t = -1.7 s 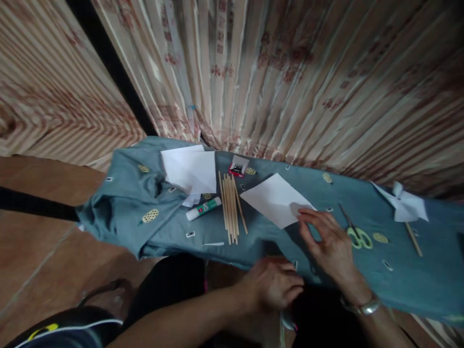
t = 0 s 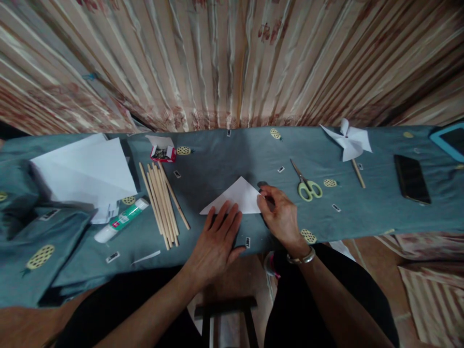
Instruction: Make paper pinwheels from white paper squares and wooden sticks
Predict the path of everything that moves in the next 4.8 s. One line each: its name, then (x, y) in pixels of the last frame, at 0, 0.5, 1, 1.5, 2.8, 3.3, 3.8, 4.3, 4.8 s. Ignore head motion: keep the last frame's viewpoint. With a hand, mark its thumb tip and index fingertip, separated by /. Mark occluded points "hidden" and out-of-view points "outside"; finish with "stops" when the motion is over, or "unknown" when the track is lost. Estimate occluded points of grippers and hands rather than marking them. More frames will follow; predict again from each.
white paper square: (238, 198) (238, 199) (239, 198) (239, 198) (245, 204) (245, 204) (264, 223) (267, 226) (261, 227)
left hand: (247, 249)/(242, 215) (247, 250)/(241, 215) (246, 248)/(241, 216) (246, 248)/(241, 216) (247, 245)/(243, 216) (244, 244)/(242, 216) (252, 258)/(255, 230) (234, 253)/(230, 223) (253, 266)/(256, 237)
right hand: (261, 196)/(259, 189) (260, 197)/(259, 189) (258, 199)/(260, 186) (253, 202)/(258, 186) (274, 214)/(272, 197) (270, 211)/(266, 199) (295, 247)/(284, 238) (304, 250)/(293, 238) (293, 236)/(285, 234)

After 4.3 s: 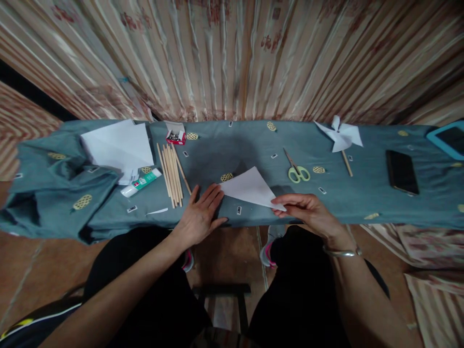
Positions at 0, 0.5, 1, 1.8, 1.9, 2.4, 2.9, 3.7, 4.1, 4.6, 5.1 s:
white paper square: (251, 189) (247, 190) (228, 193) (228, 193) (230, 194) (250, 196) (250, 203) (240, 198) (237, 199) (238, 197) (237, 201)
green-handled scissors: (294, 168) (294, 168) (294, 168) (294, 168) (294, 168) (294, 168) (294, 168) (294, 165) (291, 166) (271, 182) (253, 194)
left hand: (226, 219)/(225, 194) (241, 231)/(245, 207) (241, 240)/(247, 214) (242, 239)/(247, 215) (242, 239)/(247, 215) (243, 232)/(247, 209) (232, 205)/(234, 196) (238, 178)/(237, 177) (233, 175)/(234, 178) (233, 175)/(233, 178) (236, 180)/(235, 182)
right hand: (279, 208)/(273, 203) (272, 198)/(266, 197) (225, 188)/(220, 191) (223, 187)/(221, 189) (224, 185)/(225, 188) (246, 184)/(246, 171) (257, 190)/(257, 185) (295, 173)/(299, 167) (295, 176)/(296, 172) (265, 192)/(262, 180) (253, 212)/(251, 191)

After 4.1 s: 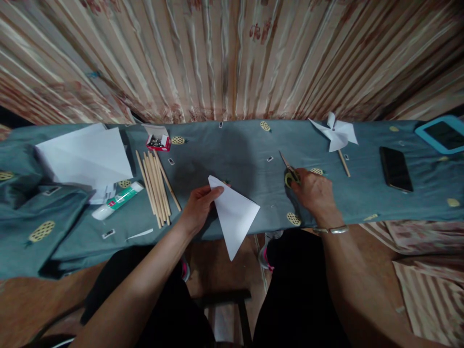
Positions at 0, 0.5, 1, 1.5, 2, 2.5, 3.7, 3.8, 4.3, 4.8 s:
white paper square: (234, 215) (235, 214) (233, 217) (234, 218) (233, 219) (234, 220) (228, 214) (227, 212) (217, 208) (222, 204)
green-handled scissors: (289, 169) (271, 193) (252, 207) (252, 209) (251, 208) (250, 208) (285, 169) (287, 169) (289, 173) (289, 173)
thin white paper sliver: hidden hidden hidden hidden hidden (231, 189) (235, 189) (235, 189) (237, 189) (270, 166)
left hand: (228, 188)/(229, 189) (228, 189)/(227, 189) (232, 194)/(231, 194) (233, 196)/(233, 196) (232, 195)/(232, 195) (234, 197)/(233, 199) (222, 184)/(221, 189) (220, 182)/(220, 187) (208, 176)/(208, 179) (207, 174)/(212, 172)
right hand: (294, 180)/(294, 176) (265, 206)/(260, 189) (252, 227)/(248, 202) (248, 226)/(245, 204) (250, 221)/(246, 202) (246, 221)/(243, 203) (289, 182)/(294, 169) (294, 180)/(294, 171) (245, 187)/(239, 181) (241, 189)/(234, 185)

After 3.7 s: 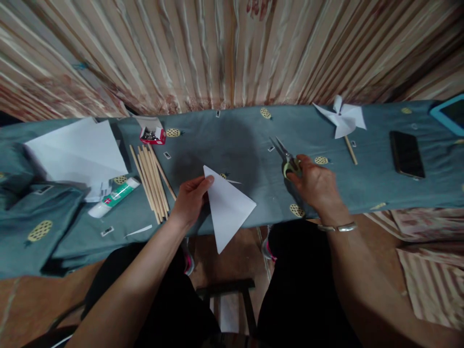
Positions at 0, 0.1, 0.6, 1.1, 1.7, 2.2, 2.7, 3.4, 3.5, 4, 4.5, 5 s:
white paper square: (227, 208) (226, 206) (216, 202) (221, 198) (225, 202) (236, 205) (245, 205) (252, 208) (249, 210) (241, 212) (241, 212) (235, 200)
thin white paper sliver: (233, 182) (233, 182) (236, 182) (271, 157) stops
left hand: (219, 177)/(219, 182) (217, 175)/(218, 180) (204, 168)/(205, 172) (204, 166)/(209, 165) (211, 171)/(216, 167) (223, 197)/(246, 174) (230, 201)/(240, 172) (229, 217)/(246, 215) (222, 217)/(240, 216) (218, 235)/(226, 214) (230, 236)/(242, 226) (221, 216)/(223, 201)
right hand: (291, 173)/(296, 159) (297, 170)/(297, 160) (244, 179)/(238, 173) (240, 182)/(233, 177) (239, 187)/(234, 181) (245, 186)/(242, 174) (247, 187)/(246, 175) (264, 179)/(259, 173) (267, 185)/(259, 177) (268, 220)/(250, 207) (260, 236)/(246, 226) (250, 202)/(250, 205)

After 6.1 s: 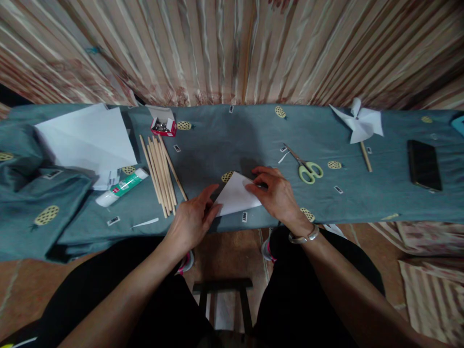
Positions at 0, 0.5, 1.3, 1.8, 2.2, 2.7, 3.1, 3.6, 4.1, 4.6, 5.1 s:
white paper square: (236, 195) (235, 196) (235, 196) (233, 196) (233, 196) (238, 195) (242, 195) (242, 196) (238, 198) (245, 176) (240, 180)
left hand: (219, 204)/(218, 187) (219, 204)/(218, 189) (219, 204)/(219, 190) (252, 233)/(251, 203) (247, 232)/(250, 204) (242, 229)/(250, 204) (215, 235)/(225, 211) (200, 247)/(208, 224) (215, 228)/(209, 201) (226, 189)/(221, 178) (223, 183)/(220, 182)
right hand: (248, 184)/(252, 189) (248, 185)/(252, 189) (248, 184)/(252, 188) (248, 184)/(252, 188) (248, 185)/(250, 183) (262, 197)/(271, 176) (281, 194)/(285, 176) (294, 193)/(285, 179) (260, 199)/(258, 189) (282, 189)/(281, 190) (291, 166)/(289, 156)

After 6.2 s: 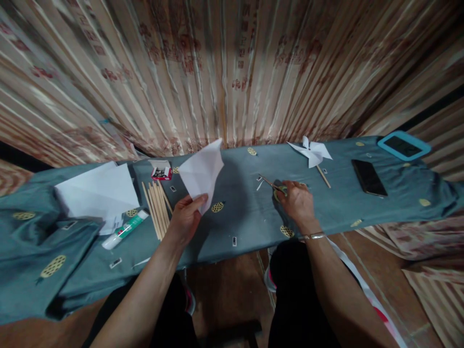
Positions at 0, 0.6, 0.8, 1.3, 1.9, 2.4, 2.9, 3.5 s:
white paper square: (202, 174) (190, 163) (186, 164) (187, 161) (199, 166) (203, 167) stops
green-handled scissors: (276, 188) (277, 199) (268, 202) (228, 223) (226, 217) stops
left hand: (210, 197)/(206, 195) (205, 185)/(201, 187) (206, 183)/(202, 184) (203, 182)/(199, 188) (211, 188)/(207, 198) (213, 190)/(210, 198) (213, 190)/(209, 201) (212, 189)/(210, 196)
right hand: (279, 191)/(282, 186) (285, 207)/(284, 201) (273, 211)/(272, 201) (231, 233)/(224, 222) (226, 227)/(220, 220) stops

